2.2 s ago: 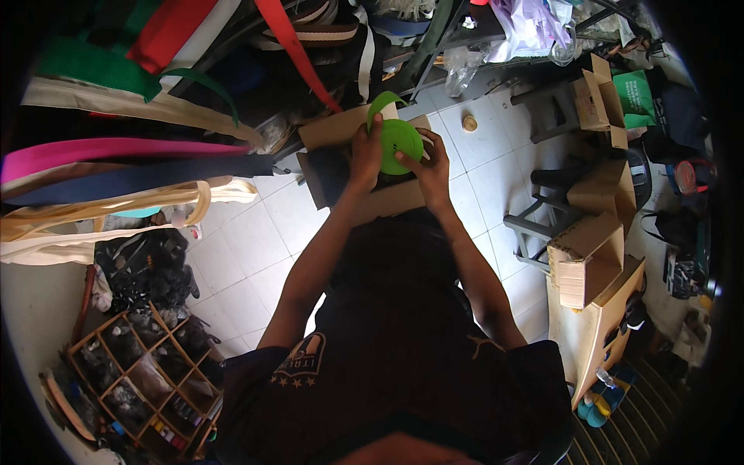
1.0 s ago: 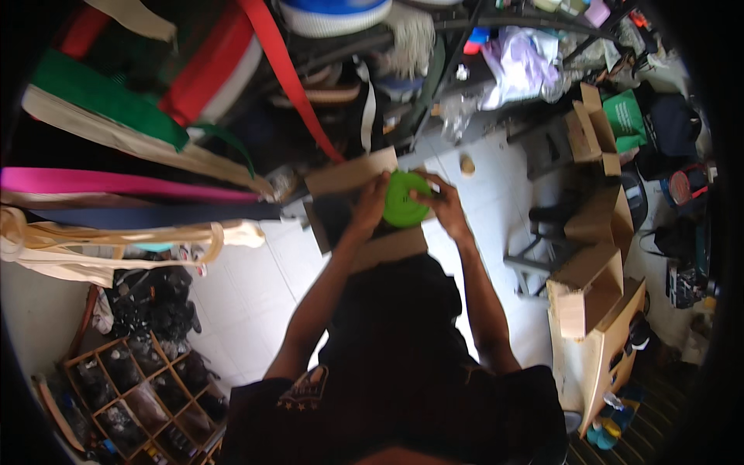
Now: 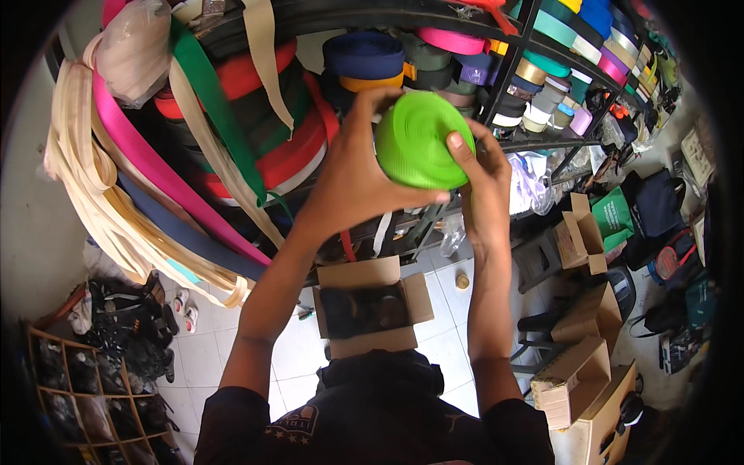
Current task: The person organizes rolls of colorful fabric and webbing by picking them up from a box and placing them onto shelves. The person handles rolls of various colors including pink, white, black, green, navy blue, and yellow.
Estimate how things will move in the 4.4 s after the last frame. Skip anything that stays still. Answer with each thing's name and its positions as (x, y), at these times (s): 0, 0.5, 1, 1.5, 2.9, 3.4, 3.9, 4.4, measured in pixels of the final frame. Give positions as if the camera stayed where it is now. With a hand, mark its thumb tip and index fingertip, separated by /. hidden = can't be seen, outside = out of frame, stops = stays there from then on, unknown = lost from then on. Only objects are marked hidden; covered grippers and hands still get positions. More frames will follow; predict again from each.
lime green webbing roll: (425, 139) (399, 62) (397, 46) (418, 42) hidden (424, 42) (418, 42) hidden
left hand: (445, 200)/(405, 97) (404, 93)/(376, 42) (395, 56)/(370, 31) (396, 39)/(386, 23) (406, 42)/(400, 15) (407, 44)/(405, 22) (414, 40)/(415, 8) (382, 170)/(367, 142)
right hand: (449, 142)/(455, 120) (408, 104)/(431, 51) (397, 71)/(429, 40) (397, 51)/(452, 38) (405, 50)/(457, 38) (398, 55)/(454, 40) (405, 54)/(454, 40) (438, 163)/(470, 146)

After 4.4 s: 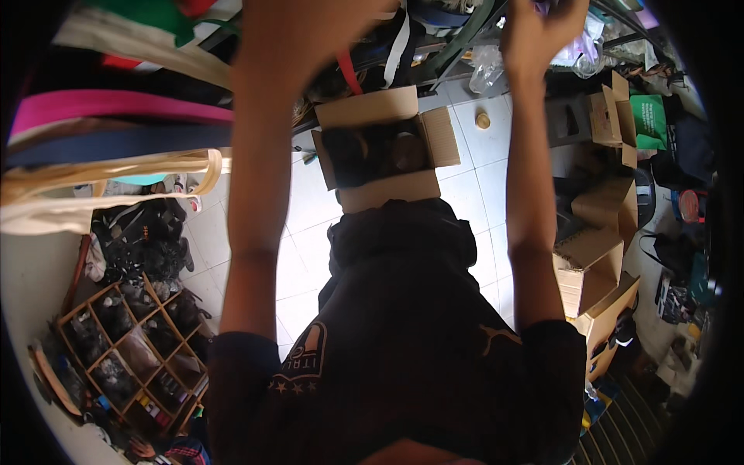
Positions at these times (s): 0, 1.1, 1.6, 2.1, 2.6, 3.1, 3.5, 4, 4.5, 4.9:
dark brown webbing roll: (405, 151) (398, 157) (393, 144) (410, 84) hidden hidden hidden hidden hidden hidden
left hand: outside (398, 160)/(382, 146) (384, 146)/(370, 135) (404, 92)/(376, 64) unknown
right hand: outside (454, 218)/(456, 213) (421, 162)/(433, 143) (422, 128)/(450, 64) unknown

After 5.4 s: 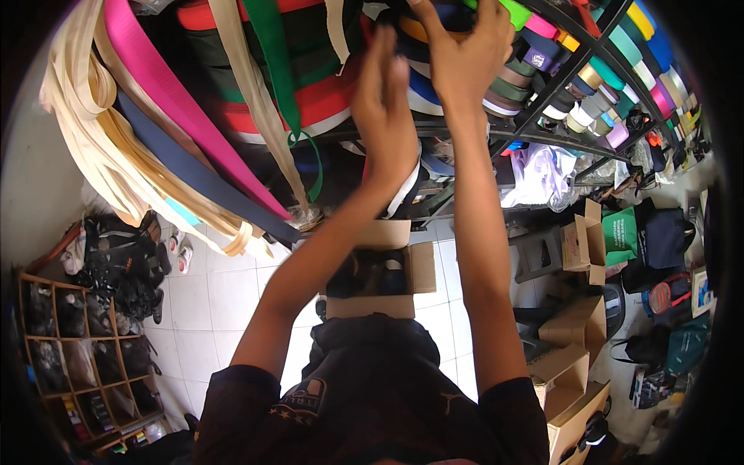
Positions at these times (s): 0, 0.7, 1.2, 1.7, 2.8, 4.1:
left hand: (398, 63)/(387, 40) (342, 279)/(341, 273) (385, 290)/(386, 271) (382, 298)/(383, 273) (372, 289)/(380, 277) (421, 228)/(415, 202)
right hand: outside (444, 318)/(448, 313) (432, 391)/(433, 390) (433, 344)/(433, 340) (386, 296)/(392, 291) (423, 238)/(435, 206)

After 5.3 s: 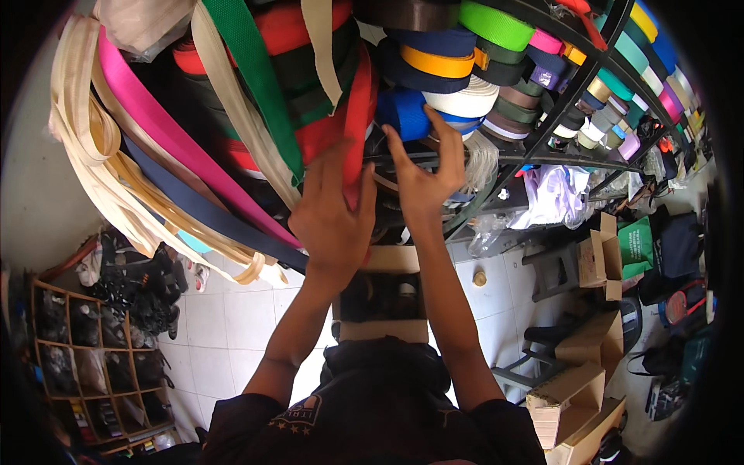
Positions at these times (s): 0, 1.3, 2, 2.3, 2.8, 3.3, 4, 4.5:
small royal blue webbing roll: (403, 114) (415, 125) (418, 114) (414, 113) (410, 114) (410, 110) stops
red webbing strap: (358, 128) (351, 231) (364, 244) (367, 199) (364, 194) (365, 191) (363, 196) hidden
left hand: (366, 169)/(346, 138) (381, 118)/(386, 56) (389, 127)/(390, 78) (382, 89)/(389, 45) (382, 74)/(398, 49) (384, 75)/(400, 58) (381, 70)/(393, 62) (380, 72)/(399, 58)
right hand: (394, 130)/(426, 107) (391, 138)/(417, 117) (423, 132)/(445, 118) (419, 125)/(438, 112) (386, 140)/(434, 109) (382, 129)/(432, 108) (371, 116)/(432, 102) (373, 114)/(435, 96)

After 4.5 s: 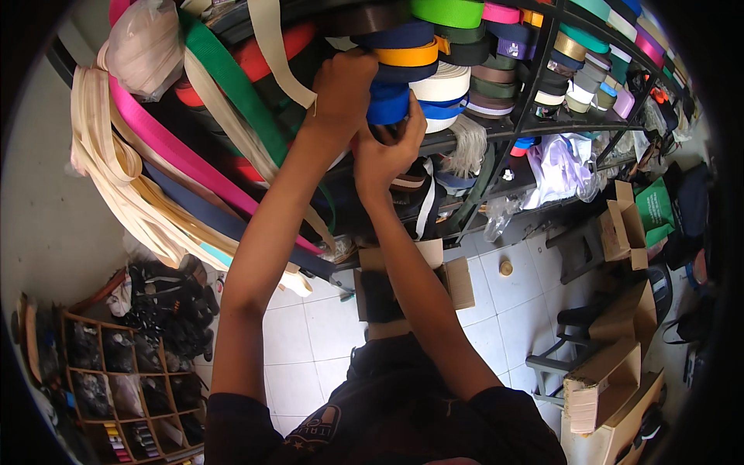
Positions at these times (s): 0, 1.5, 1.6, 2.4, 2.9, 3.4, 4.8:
red webbing strap: hidden (362, 158) (361, 172) (369, 201) stops
left hand: (357, 79)/(371, 62) (361, 118)/(349, 100) (356, 118)/(345, 107) (406, 116)/(365, 73) (406, 117)/(362, 81) (399, 124)/(362, 81) (374, 282)/(345, 271)
right hand: (358, 117)/(410, 90) (366, 121)/(411, 94) (365, 121)/(410, 95) (370, 123)/(411, 102) (369, 119)/(413, 99) (373, 137)/(410, 114) (443, 326)/(443, 323)

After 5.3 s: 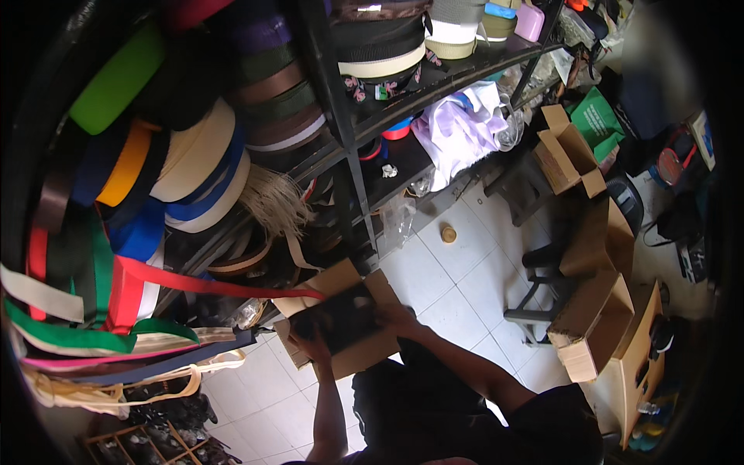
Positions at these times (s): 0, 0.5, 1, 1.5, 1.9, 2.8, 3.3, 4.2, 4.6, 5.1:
small navy webbing roll: (307, 327) (322, 360) (365, 364) (400, 358) (442, 309) (522, 272) (531, 194) (504, 60) (495, 80) (474, 45)
left hand: (316, 323)/(290, 325) (325, 369)/(303, 352) (354, 368)/(345, 353) (395, 357)/(390, 343) (440, 309)/(430, 298) (522, 271)/(501, 262) (529, 203)/(516, 200) (502, 70)/(469, 51) (502, 91)/(484, 85) (483, 61)/(462, 56)
right hand: (375, 323)/(371, 312) (321, 364)/(306, 347) (358, 368)/(349, 353) (418, 351)/(406, 342) (461, 312)/(452, 290) (532, 263)/(523, 252) (540, 212)/(541, 182) (519, 71)/(512, 50) (501, 101)/(509, 68) (485, 57)/(482, 37)

